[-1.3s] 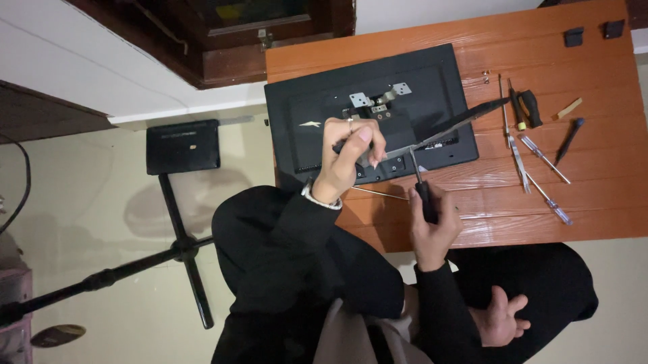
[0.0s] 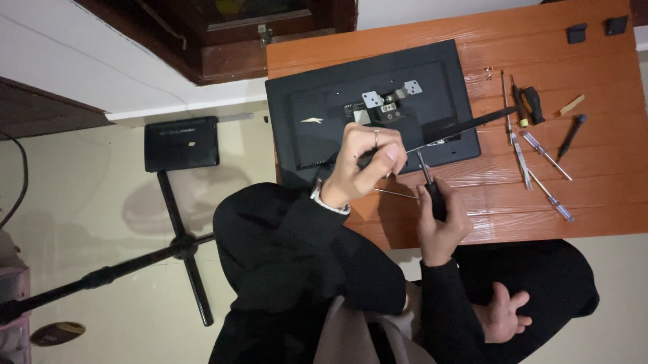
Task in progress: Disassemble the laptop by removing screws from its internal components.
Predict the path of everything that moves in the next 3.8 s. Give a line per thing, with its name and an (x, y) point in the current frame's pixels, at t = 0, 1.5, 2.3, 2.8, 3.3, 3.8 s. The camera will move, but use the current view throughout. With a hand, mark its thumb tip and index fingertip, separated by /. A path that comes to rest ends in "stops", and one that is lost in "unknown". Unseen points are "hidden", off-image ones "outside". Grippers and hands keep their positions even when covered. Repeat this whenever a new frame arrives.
left hand: (402, 145)/(394, 177) (394, 140)/(392, 172) (391, 136)/(392, 169) (395, 139)/(393, 172) (393, 138)/(390, 171) (409, 151)/(398, 181)
right hand: (420, 185)/(436, 177) (424, 186)/(433, 191) (422, 189)/(434, 185) (426, 188)/(437, 182) (421, 183)/(430, 182) (426, 186)/(432, 185)

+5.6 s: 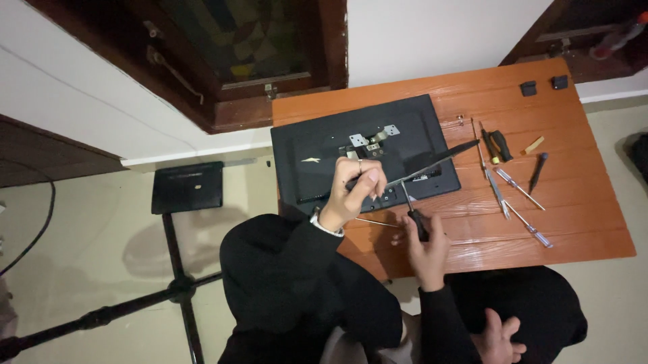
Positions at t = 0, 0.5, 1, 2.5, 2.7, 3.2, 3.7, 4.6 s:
black monitor stand with metal hinge: (400, 172) (391, 172) stops
black-handled screwdriver: (413, 212) (415, 215) (416, 212) (418, 215) (415, 215) (414, 213) (406, 223) (422, 237)
right hand: (406, 219)/(415, 214) (408, 219)/(420, 213) (407, 215)/(422, 208) (411, 219)/(425, 212) (405, 219)/(425, 215) (407, 216)/(416, 215) (394, 229)/(408, 227) (418, 248)/(428, 236)

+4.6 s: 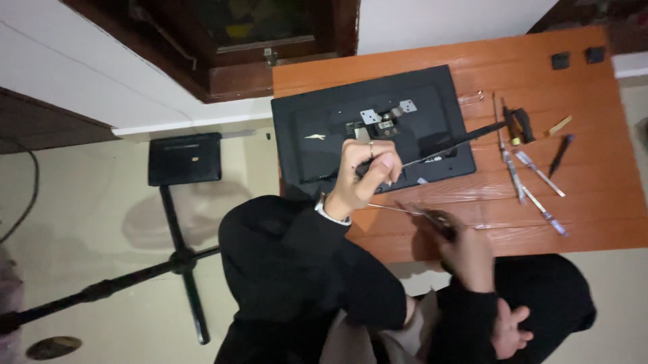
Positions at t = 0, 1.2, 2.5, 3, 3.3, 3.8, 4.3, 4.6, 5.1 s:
black-handled screwdriver: (433, 219) (569, 258) (448, 190) (442, 195) (437, 193) (440, 194) (434, 195) stops
long green-handled screwdriver: (407, 211) (531, 205) (488, 201) stops
right hand: (429, 230)/(440, 218) (546, 249)/(553, 256) (449, 197)/(460, 188) (447, 201)/(449, 193) (442, 202)/(444, 192) (445, 202)/(447, 194) (441, 202)/(447, 194) (442, 202)/(446, 195) (431, 205)/(451, 194)

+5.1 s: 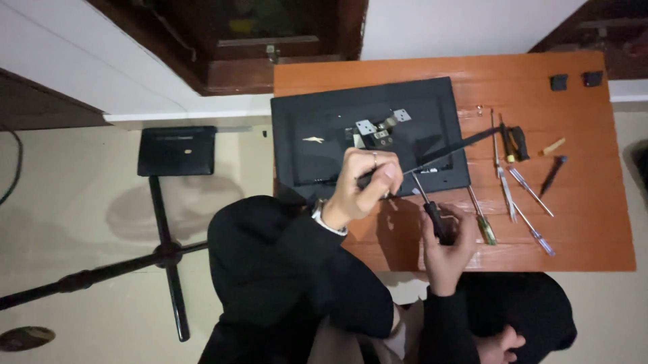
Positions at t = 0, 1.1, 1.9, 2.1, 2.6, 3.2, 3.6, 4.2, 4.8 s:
black monitor stand with metal hinge: (410, 162) (416, 164) (420, 163) (420, 163) stops
left hand: (401, 163)/(391, 196) (407, 165)/(395, 199) (410, 170)/(398, 201) (411, 170)/(398, 201) (414, 173)/(398, 204) (415, 177)/(394, 203) (417, 183)/(390, 202) stops
right hand: (424, 213)/(445, 204) (426, 215)/(437, 214) (428, 214)/(434, 212) (438, 207)/(429, 220) (420, 216)/(435, 213) (433, 210)/(429, 217) (433, 211)/(427, 216) (418, 214)/(430, 220) (437, 209)/(431, 219)

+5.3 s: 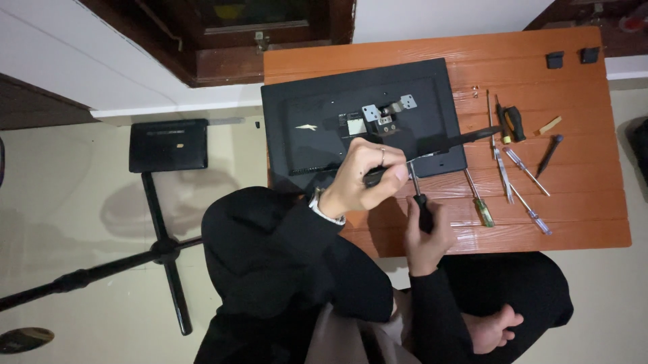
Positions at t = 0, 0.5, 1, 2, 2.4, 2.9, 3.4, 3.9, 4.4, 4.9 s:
left hand: (407, 168)/(385, 190) (409, 173)/(387, 193) (407, 169)/(388, 192) (404, 160)/(387, 189) (405, 163)/(385, 192) (406, 167)/(381, 190) (396, 158)/(384, 190) (397, 150)/(384, 182) (411, 150)/(394, 185) (414, 153)/(396, 185)
right hand: (409, 198)/(419, 204) (432, 193)/(421, 204) (414, 203)/(434, 202) (421, 202)/(419, 209) (430, 198)/(417, 204) (432, 196)/(418, 200) (410, 209)/(425, 200) (412, 208)/(419, 203) (413, 208)/(417, 201) (422, 203)/(407, 212)

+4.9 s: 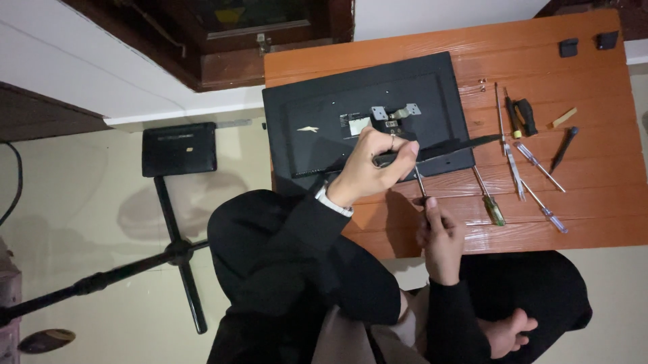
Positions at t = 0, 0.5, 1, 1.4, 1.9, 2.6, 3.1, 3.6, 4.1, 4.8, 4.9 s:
black monitor stand with metal hinge: (421, 154) (424, 155) (420, 156) (418, 156) (414, 155) (417, 156) (416, 156) (417, 158) (404, 156) stops
black-handled screwdriver: (424, 199) (421, 200) (421, 201) (422, 201) (421, 199) (418, 201) (419, 199) (417, 200) (411, 191) (416, 194) (416, 194)
left hand: (418, 146)/(401, 180) (419, 151)/(403, 183) (417, 145)/(406, 179) (414, 148)/(407, 179) (407, 146)/(404, 172) (414, 151)/(400, 183) (412, 148)/(400, 180) (412, 155)/(397, 182) (391, 141)/(387, 170) (391, 129)/(388, 163) (391, 128)/(388, 163)
right hand: (431, 198)/(415, 207) (431, 202)/(416, 201) (428, 199)/(413, 195) (421, 201)/(426, 200) (417, 200)/(423, 198) (428, 197)/(409, 202) (409, 198)/(420, 195) (425, 196)/(416, 199) (411, 191)/(414, 197) (412, 196)/(421, 191) (411, 197)/(420, 191)

